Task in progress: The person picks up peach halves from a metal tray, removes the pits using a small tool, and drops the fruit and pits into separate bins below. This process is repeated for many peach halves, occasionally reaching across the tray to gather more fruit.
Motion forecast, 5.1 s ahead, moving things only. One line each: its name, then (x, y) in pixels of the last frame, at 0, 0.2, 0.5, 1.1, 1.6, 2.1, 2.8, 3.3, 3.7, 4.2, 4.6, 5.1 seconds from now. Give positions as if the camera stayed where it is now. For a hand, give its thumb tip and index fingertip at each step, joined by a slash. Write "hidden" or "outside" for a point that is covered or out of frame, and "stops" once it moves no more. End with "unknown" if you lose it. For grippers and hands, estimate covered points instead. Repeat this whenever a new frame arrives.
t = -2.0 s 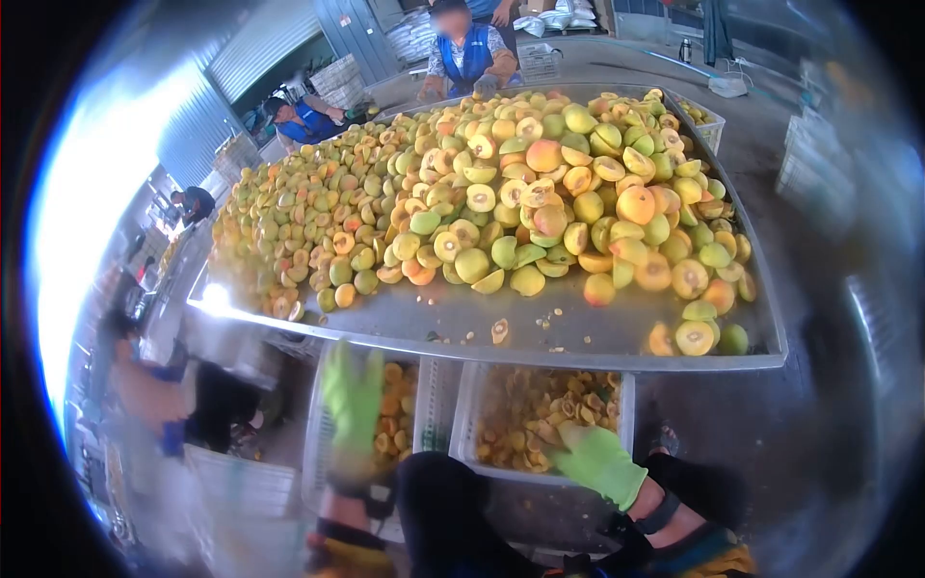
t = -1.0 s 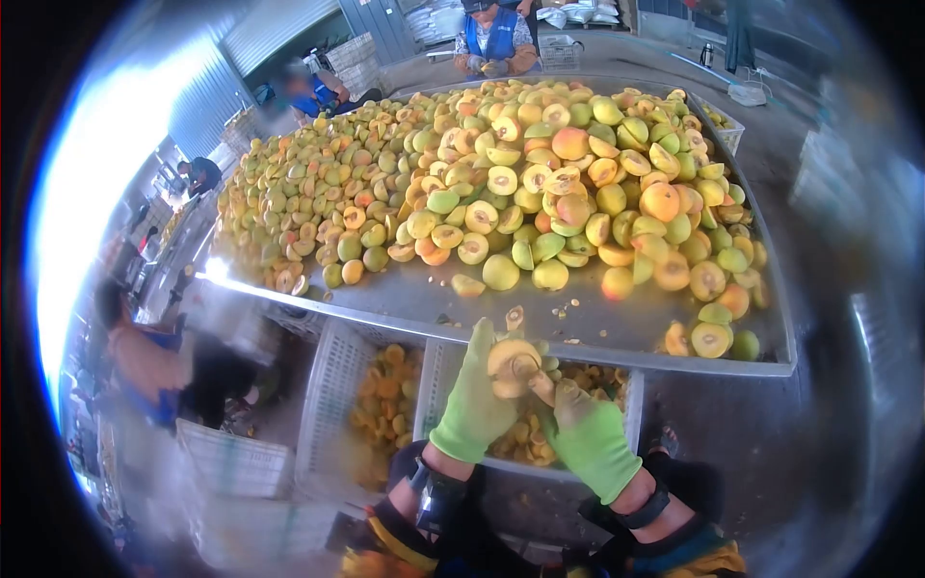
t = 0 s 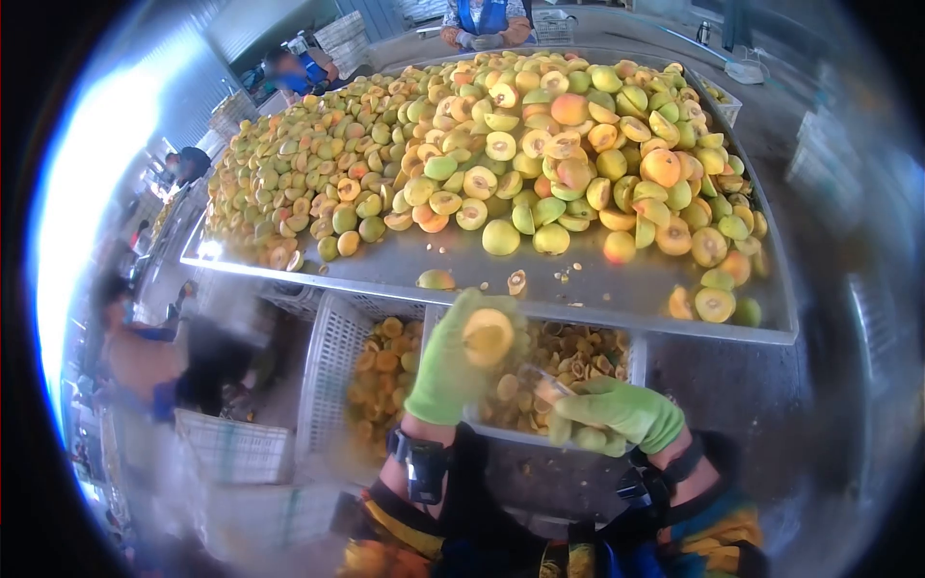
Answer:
small pitting tool: (549, 387) (578, 394) (594, 370) (550, 357) (533, 360) (529, 342) (520, 352) (527, 357) (536, 370) (589, 369) (620, 367) (593, 328)
yellow peach half: (487, 337) (398, 346) hidden hidden hidden hidden hidden hidden hidden hidden hidden hidden
yellow-green peach half: (435, 280) (435, 280) (435, 280) (529, 333) (519, 327) (516, 318) (505, 325) (516, 331) (530, 347) (477, 339) hidden hidden
left hand: (473, 300)/(510, 313) (396, 334)/(386, 315) (420, 283)/(390, 254) (503, 296)/(539, 294) (492, 298)/(522, 281) (490, 292)/(525, 285) (477, 290)/(513, 289) (496, 290)/(534, 307) (528, 307)/(551, 339) (449, 295)/(490, 298) (439, 278)/(411, 245) (518, 259)/(517, 228)
right hand: (556, 398)/(558, 438) (570, 411)/(578, 409) (575, 393)/(580, 383) (546, 377)/(565, 375) (529, 387)/(528, 356) (531, 375)/(531, 348) (508, 381)/(514, 380) (526, 371)/(526, 404) (535, 370)/(536, 419) (572, 423)/(579, 427) (599, 387)/(611, 380) (589, 352)/(607, 353)

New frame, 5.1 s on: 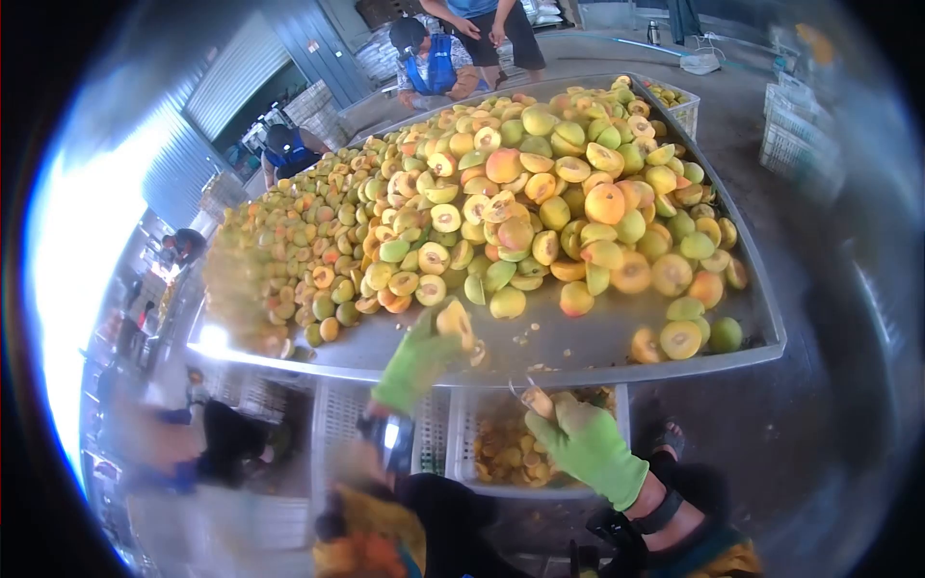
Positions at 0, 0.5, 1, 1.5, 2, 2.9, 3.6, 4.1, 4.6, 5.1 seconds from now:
small pitting tool: (535, 399) (497, 436) (483, 430) (474, 438) (486, 444) (489, 459) (505, 476) (519, 490) (557, 469) (589, 450)
yellow-green peach half: (455, 324) (472, 424) (468, 408) (471, 410) (481, 416) (494, 432) (506, 448) (518, 464) hidden hidden
left hand: (457, 341)/(458, 307) (436, 394)/(472, 383) (432, 387)/(460, 371) (448, 387)/(468, 379) (463, 394)/(479, 384) (480, 406)/(501, 399) (518, 463)/(537, 445) (501, 445)/(528, 426) (373, 416)/(356, 393) (649, 344)/(634, 328)
right hand: (532, 423)/(553, 419) (494, 455)/(517, 454) (473, 436)/(476, 468) (461, 446)/(467, 466) (470, 461)/(478, 466) (481, 466)/(485, 498) (503, 492)/(522, 520) (523, 502)/(529, 526) (574, 471)/(583, 468) (619, 473)/(621, 471)

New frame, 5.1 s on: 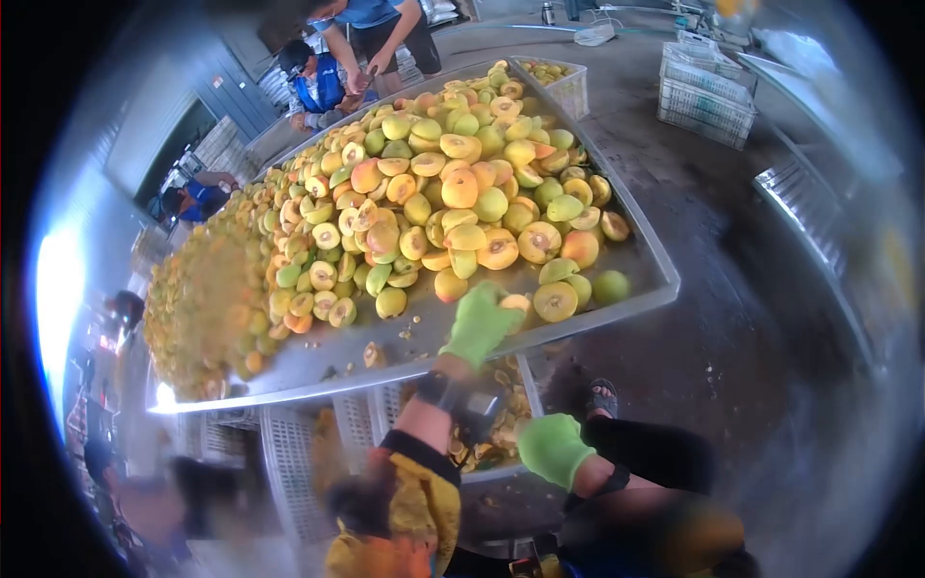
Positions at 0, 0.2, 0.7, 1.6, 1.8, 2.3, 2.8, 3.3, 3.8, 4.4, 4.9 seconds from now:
small pitting tool: (470, 426) (482, 418) (395, 433) (365, 432) hidden hidden hidden hidden (459, 403) (373, 425) (387, 437)
orange peach half: (513, 311) (426, 341) (352, 416) (356, 416) (337, 423) (301, 434) (274, 442) hidden hidden hidden hidden
yellow peach half: (555, 301) (555, 301) (555, 301) (555, 301) (555, 301) (555, 301) (555, 301) (553, 302) (395, 373) (350, 412) (377, 415)
left hand: (518, 313)/(503, 301) (429, 336)/(429, 321) (313, 397)/(357, 381) (346, 393)/(370, 399) (384, 443)/(399, 429) (360, 394)/(374, 394) (270, 432)/(273, 419) (563, 306)/(536, 272) (382, 361)/(400, 342) (320, 400)/(342, 386) (361, 397)/(386, 398)
right hand: (525, 445)/(529, 442) (484, 443)/(488, 428) (391, 449)/(408, 443) (358, 441)/(380, 470) (329, 467)/(342, 482) (358, 471)/(377, 491) (491, 440)/(491, 431) (499, 457)/(506, 456) (457, 413)/(474, 414) (371, 447)/(375, 429) (391, 470)/(376, 452)

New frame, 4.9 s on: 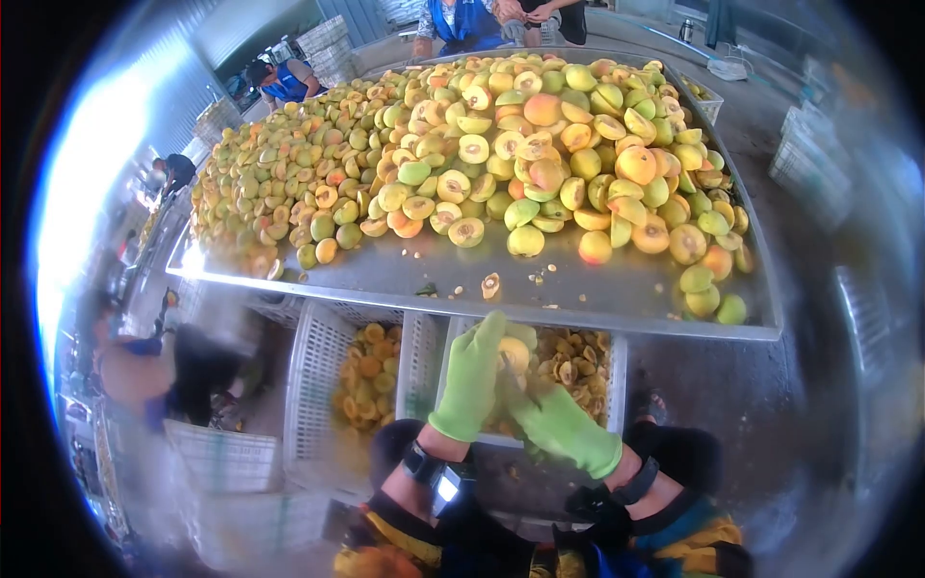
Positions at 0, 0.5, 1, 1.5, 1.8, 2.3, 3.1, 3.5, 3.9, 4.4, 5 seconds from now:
small pitting tool: (517, 381) (520, 363) (513, 390) (512, 391) (512, 403) (509, 395) (528, 382) (513, 402) (561, 358) (557, 340) (594, 362)
yellow peach half: (513, 354) (519, 340) (510, 368) (497, 374) (502, 375) (498, 372) (512, 359) (508, 388) (488, 366) (314, 371) hidden
left hand: (507, 329)/(525, 339) (494, 315)/(518, 309) (506, 327)/(527, 351) (466, 327)/(517, 334) (489, 336)/(520, 354) (477, 339)/(514, 347) (517, 338)/(536, 348) (525, 400)/(536, 381) (493, 330)/(511, 333) (291, 349)/(303, 336) (447, 542)/(448, 539)
right hand: (507, 419)/(498, 395) (518, 369)/(514, 406) (495, 427)/(501, 413) (507, 404)/(507, 416) (508, 419)/(506, 403) (503, 426)/(498, 423) (518, 415)/(514, 409) (509, 412)/(520, 440) (559, 347)/(540, 384) (550, 343)/(540, 362) (588, 363)/(588, 381)

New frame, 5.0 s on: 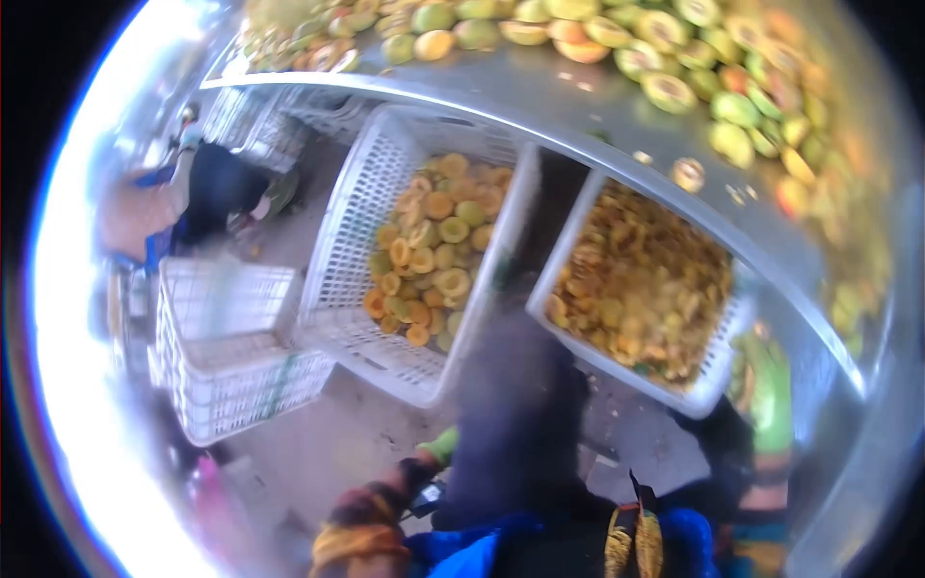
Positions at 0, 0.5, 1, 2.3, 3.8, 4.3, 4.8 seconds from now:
small pitting tool: (760, 332) (697, 304) (667, 300) (882, 347) (756, 294) (786, 319) (779, 322)
pale yellow peach half: hidden hidden hidden hidden (742, 252) (756, 267) (760, 280)
left hand: (475, 447)/(475, 442) (491, 396)/(492, 394) (452, 427)/(457, 421) (768, 213)/(767, 197) (737, 185)/(742, 192) (753, 192)/(768, 224) (778, 229)/(768, 258)
right hand: (755, 330)/(741, 348) (683, 304)/(684, 328) (654, 295)/(657, 316) (881, 343)/(870, 345) (747, 310)/(755, 319) (794, 330)/(750, 355) (786, 332)/(743, 365)

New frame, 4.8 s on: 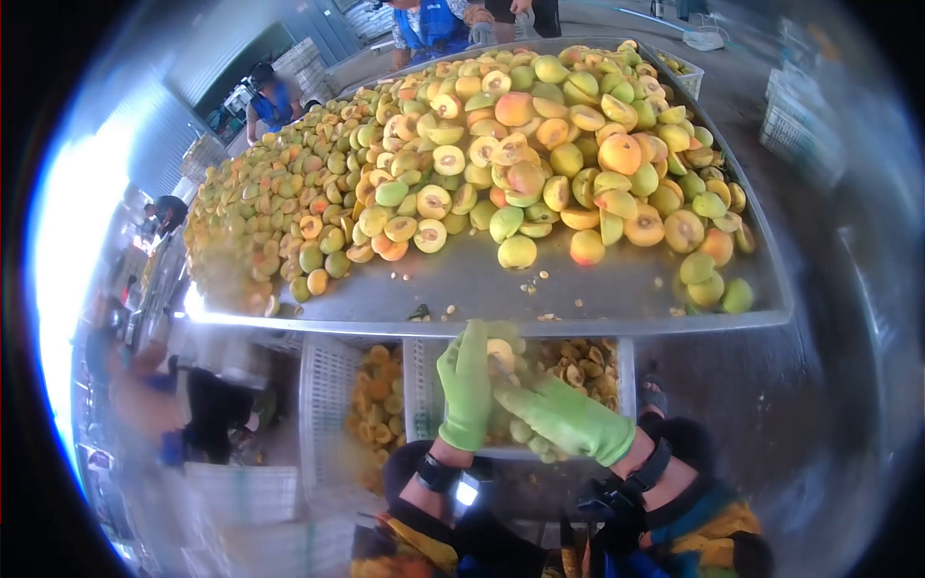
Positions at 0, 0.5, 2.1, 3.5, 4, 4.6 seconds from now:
small pitting tool: (507, 377) (511, 377) (584, 400) (508, 367) (522, 370) (516, 391)
yellow-green peach half: (517, 253) (517, 253) (517, 253) (490, 348) (514, 349) (511, 378)
left hand: (480, 324)/(512, 335) (472, 322)/(506, 327) (338, 376)/(330, 364) (460, 320)/(495, 313) (504, 330)/(519, 327) (506, 347)/(526, 358)
right hand: (503, 383)/(504, 415) (501, 388)/(504, 411) (576, 412)/(586, 403) (493, 382)/(499, 401) (517, 378)/(520, 416) (515, 399)/(522, 433)

